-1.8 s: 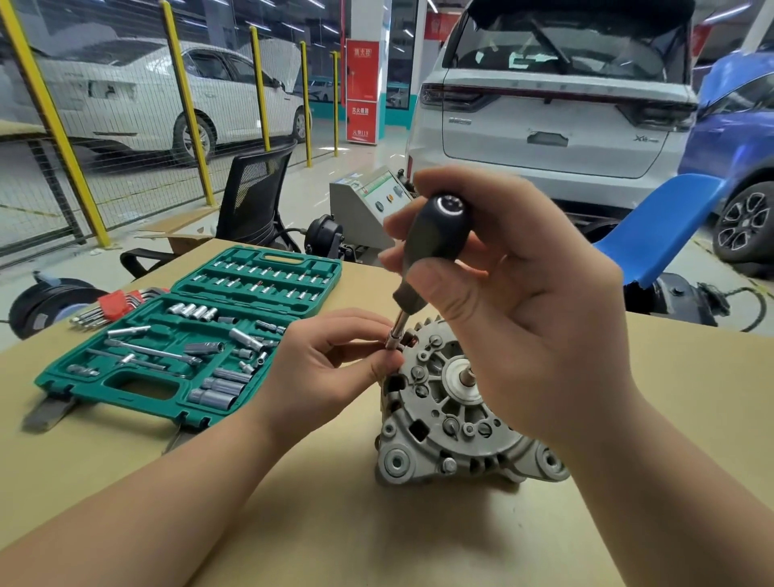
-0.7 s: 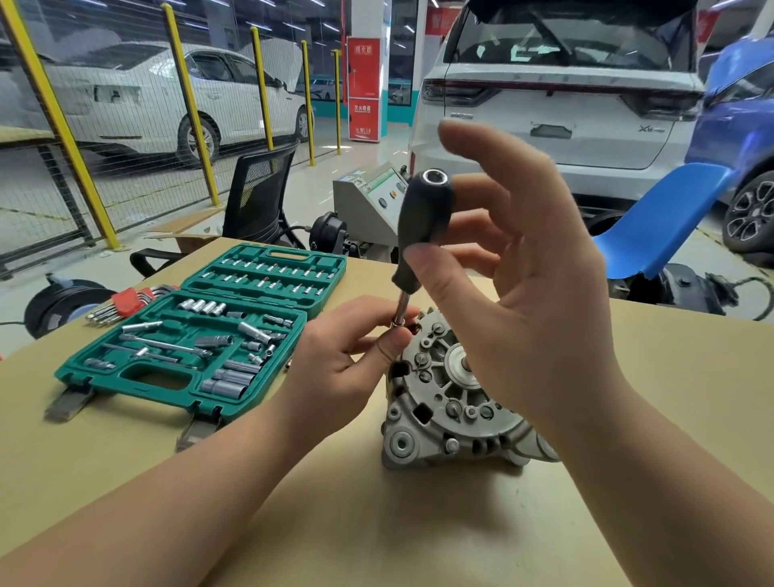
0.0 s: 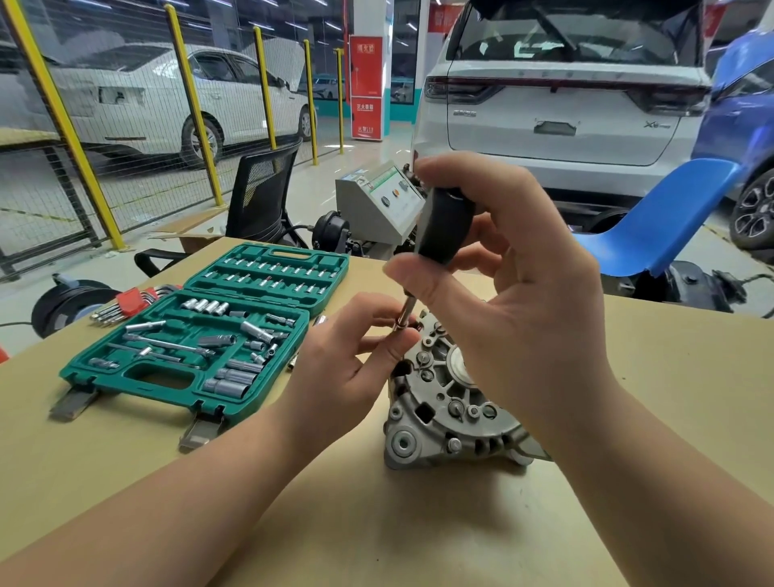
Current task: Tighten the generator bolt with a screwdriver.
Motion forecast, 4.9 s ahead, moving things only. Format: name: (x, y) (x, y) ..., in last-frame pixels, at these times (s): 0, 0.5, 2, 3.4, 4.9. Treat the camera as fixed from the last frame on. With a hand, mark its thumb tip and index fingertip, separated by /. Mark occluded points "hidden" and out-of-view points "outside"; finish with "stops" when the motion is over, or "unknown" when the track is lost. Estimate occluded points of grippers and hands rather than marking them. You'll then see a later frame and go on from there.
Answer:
black-handled socket screwdriver: (435, 242) (424, 237) (424, 238) (415, 231) (452, 236)
right hand: (399, 261)/(428, 160) (400, 263)/(435, 171) (397, 265)/(451, 137) (412, 267)/(409, 210) (416, 253)/(456, 130)

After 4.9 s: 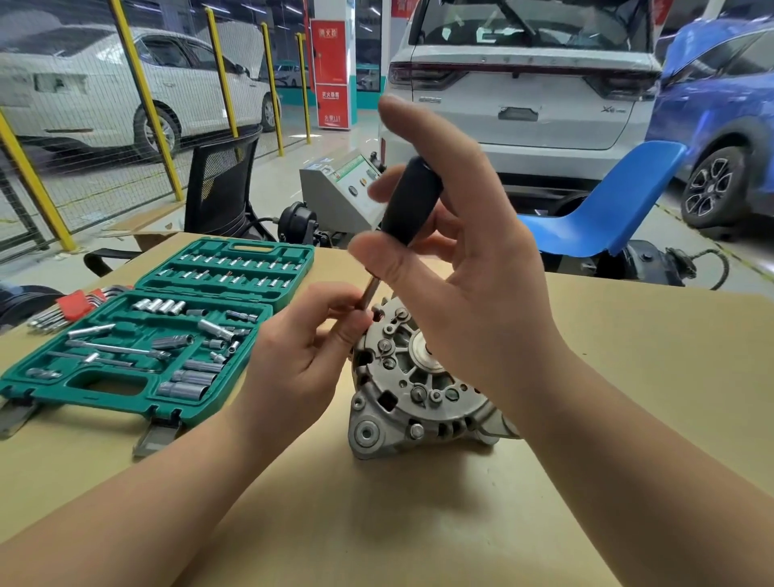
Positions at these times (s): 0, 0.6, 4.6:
black-handled socket screwdriver: (403, 218) (385, 223) (368, 218)
left hand: (357, 310)/(362, 298) (355, 311)/(363, 297) (372, 219)/(396, 133)
right hand: (363, 237)/(396, 104) (383, 229)/(380, 118) (361, 307)/(348, 290)

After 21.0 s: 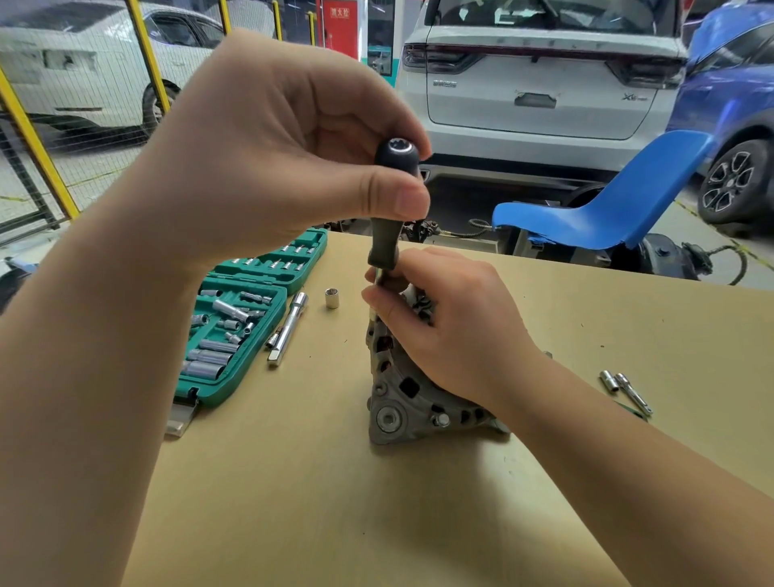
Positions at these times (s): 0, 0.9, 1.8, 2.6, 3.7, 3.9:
black-handled socket screwdriver: (389, 218) (391, 164) (373, 162) hidden (368, 136) hidden
left hand: (439, 193)/(439, 174) (459, 114)/(418, 199) (436, 114)/(406, 190) (440, 89)/(403, 201) (420, 85)/(413, 186) (421, 89)/(401, 210)
right hand: (377, 286)/(379, 281) (399, 278)/(392, 290) (393, 273)/(382, 284) (378, 285)/(377, 285) (378, 272)/(372, 281) (399, 273)/(396, 302)

